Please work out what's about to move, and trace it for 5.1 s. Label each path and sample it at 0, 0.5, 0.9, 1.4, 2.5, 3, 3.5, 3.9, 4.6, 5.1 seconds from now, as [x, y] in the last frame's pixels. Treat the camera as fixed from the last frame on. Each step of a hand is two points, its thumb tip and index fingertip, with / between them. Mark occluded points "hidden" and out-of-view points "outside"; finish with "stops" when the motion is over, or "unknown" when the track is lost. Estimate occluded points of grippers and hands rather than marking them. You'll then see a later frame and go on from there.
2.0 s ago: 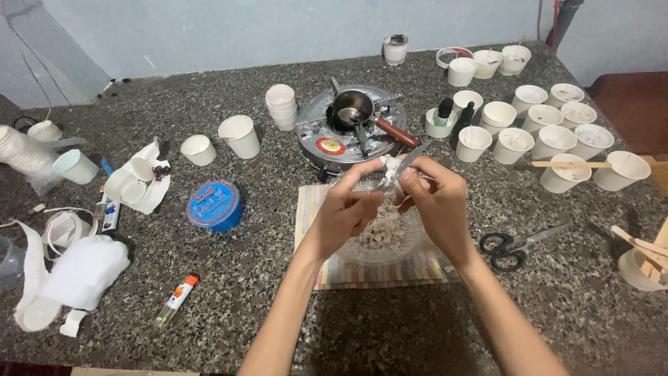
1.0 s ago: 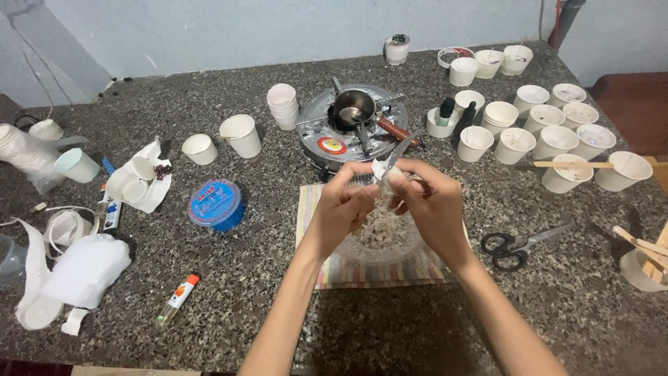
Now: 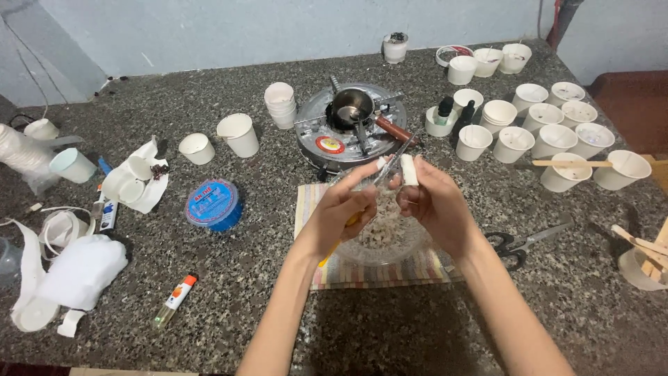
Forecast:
knife with yellow handle: [378, 181] [398, 202] [395, 198] [386, 186] [409, 202] [386, 181] [378, 177] [375, 178] [381, 182] [376, 179]
white wax chunk: [409, 172] [412, 174] [410, 174] [405, 185] [424, 171] [417, 161] [400, 163] [393, 174] [398, 173] [393, 175]
left hand: [372, 187]/[385, 166] [396, 212]/[397, 165] [396, 205]/[396, 161] [388, 193]/[392, 169] [400, 212]/[407, 180] [378, 192]/[392, 162] [376, 187]/[385, 158] [378, 183]/[384, 152] [381, 187]/[388, 156] [372, 185]/[382, 159]
right hand: [418, 160]/[399, 170] [414, 161]/[400, 178] [409, 163]/[401, 184] [391, 173]/[392, 186] [433, 156]/[403, 162] [423, 160]/[411, 155] [418, 154]/[405, 150] [390, 177]/[376, 170] [399, 171]/[394, 162] [394, 177]/[390, 165]

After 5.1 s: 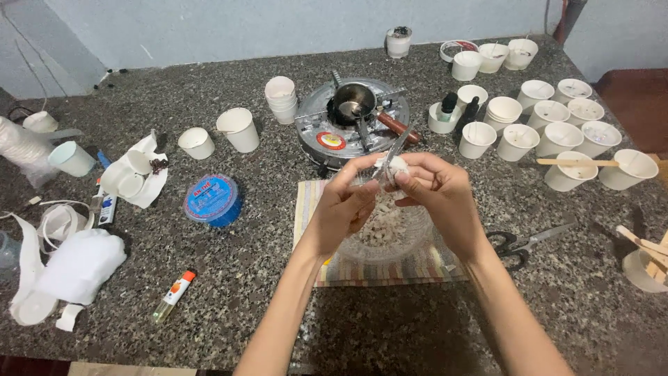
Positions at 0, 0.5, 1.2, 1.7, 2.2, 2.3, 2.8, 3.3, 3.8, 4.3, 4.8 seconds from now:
knife with yellow handle: [378, 175] [390, 181] [383, 178] [389, 183] [385, 180] [382, 179] [387, 182] [387, 182] [381, 177] [390, 182] [389, 181]
left hand: [374, 181]/[385, 155] [387, 188]/[395, 155] [379, 184]/[391, 160] [385, 187]/[395, 158] [383, 184]/[391, 159] [378, 183]/[388, 163] [383, 185]/[394, 161] [385, 186]/[393, 158] [378, 182]/[386, 169] [384, 189]/[394, 158] [386, 188]/[396, 158]

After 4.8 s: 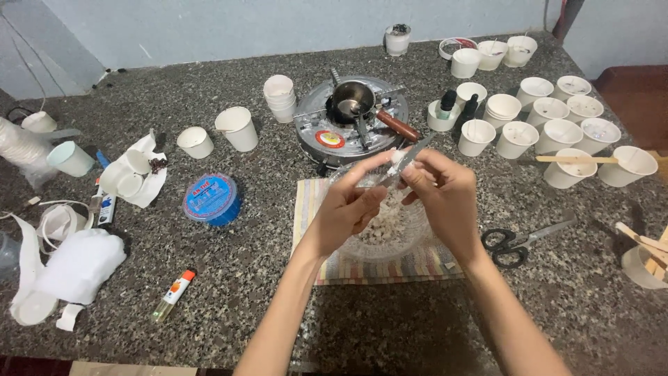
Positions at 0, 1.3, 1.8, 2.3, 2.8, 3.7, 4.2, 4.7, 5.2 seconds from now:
left hand: [385, 185]/[395, 156] [382, 183]/[391, 159] [379, 180]/[390, 161] [385, 187]/[394, 155] [382, 182]/[392, 160] [383, 184]/[394, 157] [374, 178]/[385, 168] [374, 181]/[384, 156] [377, 182]/[389, 167]
right hand: [403, 168]/[401, 155] [397, 171]/[396, 157] [399, 168]/[396, 155] [404, 165]/[401, 158] [397, 171]/[397, 159] [402, 169]/[402, 157] [389, 174]/[391, 160] [413, 153]/[397, 151] [417, 155]/[404, 165]

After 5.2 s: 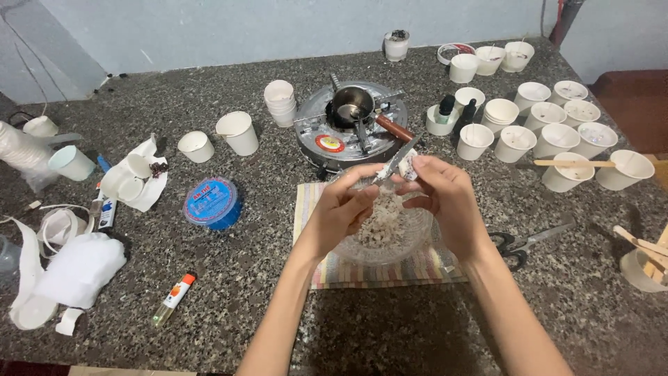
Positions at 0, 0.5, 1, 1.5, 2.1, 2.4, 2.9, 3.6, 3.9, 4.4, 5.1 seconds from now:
knife with yellow handle: [379, 180] [398, 195] [397, 195] [394, 190] [389, 183] [402, 196] [396, 188] [399, 192] [402, 193] [395, 186] [401, 193]
white wax chunk: [407, 166] [412, 168] [408, 170] [406, 176] [403, 180] [410, 171] [405, 176] [408, 174] [409, 172] [404, 178] [407, 171]
left hand: [375, 187]/[386, 172] [394, 206]/[397, 163] [396, 206]/[396, 157] [391, 198]/[396, 163] [388, 189]/[394, 168] [398, 205]/[400, 162] [391, 195]/[398, 165] [394, 199]/[399, 164] [395, 203]/[401, 163] [390, 192]/[398, 166] [397, 203]/[400, 165]
right hand: [415, 160]/[401, 169] [419, 157]/[410, 177] [413, 160]/[403, 177] [414, 175]/[399, 173] [408, 173]/[389, 168] [414, 160]/[412, 177] [406, 176]/[408, 179] [411, 168]/[409, 177] [414, 163]/[413, 178] [404, 174]/[398, 172] [414, 163]/[408, 176]

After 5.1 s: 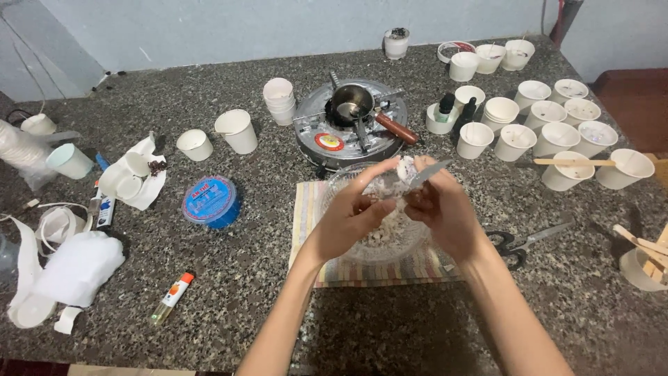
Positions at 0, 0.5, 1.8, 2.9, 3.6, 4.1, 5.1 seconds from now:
knife with yellow handle: [401, 192] [399, 190] [402, 195] [388, 182] [403, 196] [396, 188] [404, 194]
left hand: [397, 203]/[400, 164] [394, 201]/[398, 164] [398, 204]/[402, 163] [383, 186]/[395, 169] [398, 205]/[403, 161] [391, 196]/[399, 166] [399, 206]/[402, 162]
right hand: [414, 162]/[408, 175] [413, 171]/[416, 179] [416, 160]/[412, 176] [408, 169]/[390, 171] [418, 158]/[417, 177] [410, 177]/[408, 177] [417, 160]/[410, 176]

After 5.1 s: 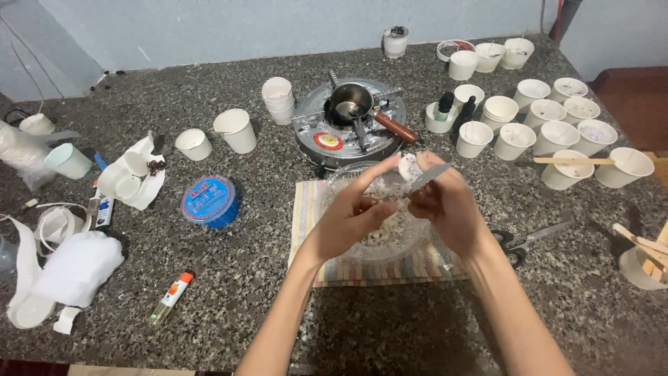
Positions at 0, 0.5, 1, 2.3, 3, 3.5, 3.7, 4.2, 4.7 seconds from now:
knife with yellow handle: [403, 193] [394, 187] [389, 178] [385, 178] [398, 185] [387, 178] [391, 184] [397, 187] [386, 178]
white wax chunk: [410, 168] [405, 173] [402, 176] [401, 176] [406, 172] [400, 177] [402, 176] [404, 170] [399, 178]
left hand: [398, 205]/[401, 161] [391, 194]/[398, 162] [384, 186]/[394, 166] [382, 186]/[391, 165] [392, 195]/[399, 158] [380, 188]/[390, 169] [387, 193]/[394, 162] [389, 197]/[395, 158] [380, 187]/[388, 171]
right hand: [416, 159]/[409, 175] [409, 172]/[403, 173] [409, 171]/[409, 181] [407, 167]/[384, 178] [414, 174]/[394, 176] [407, 169]/[385, 177] [408, 172]/[391, 181] [407, 176]/[392, 180] [407, 169]/[388, 176]

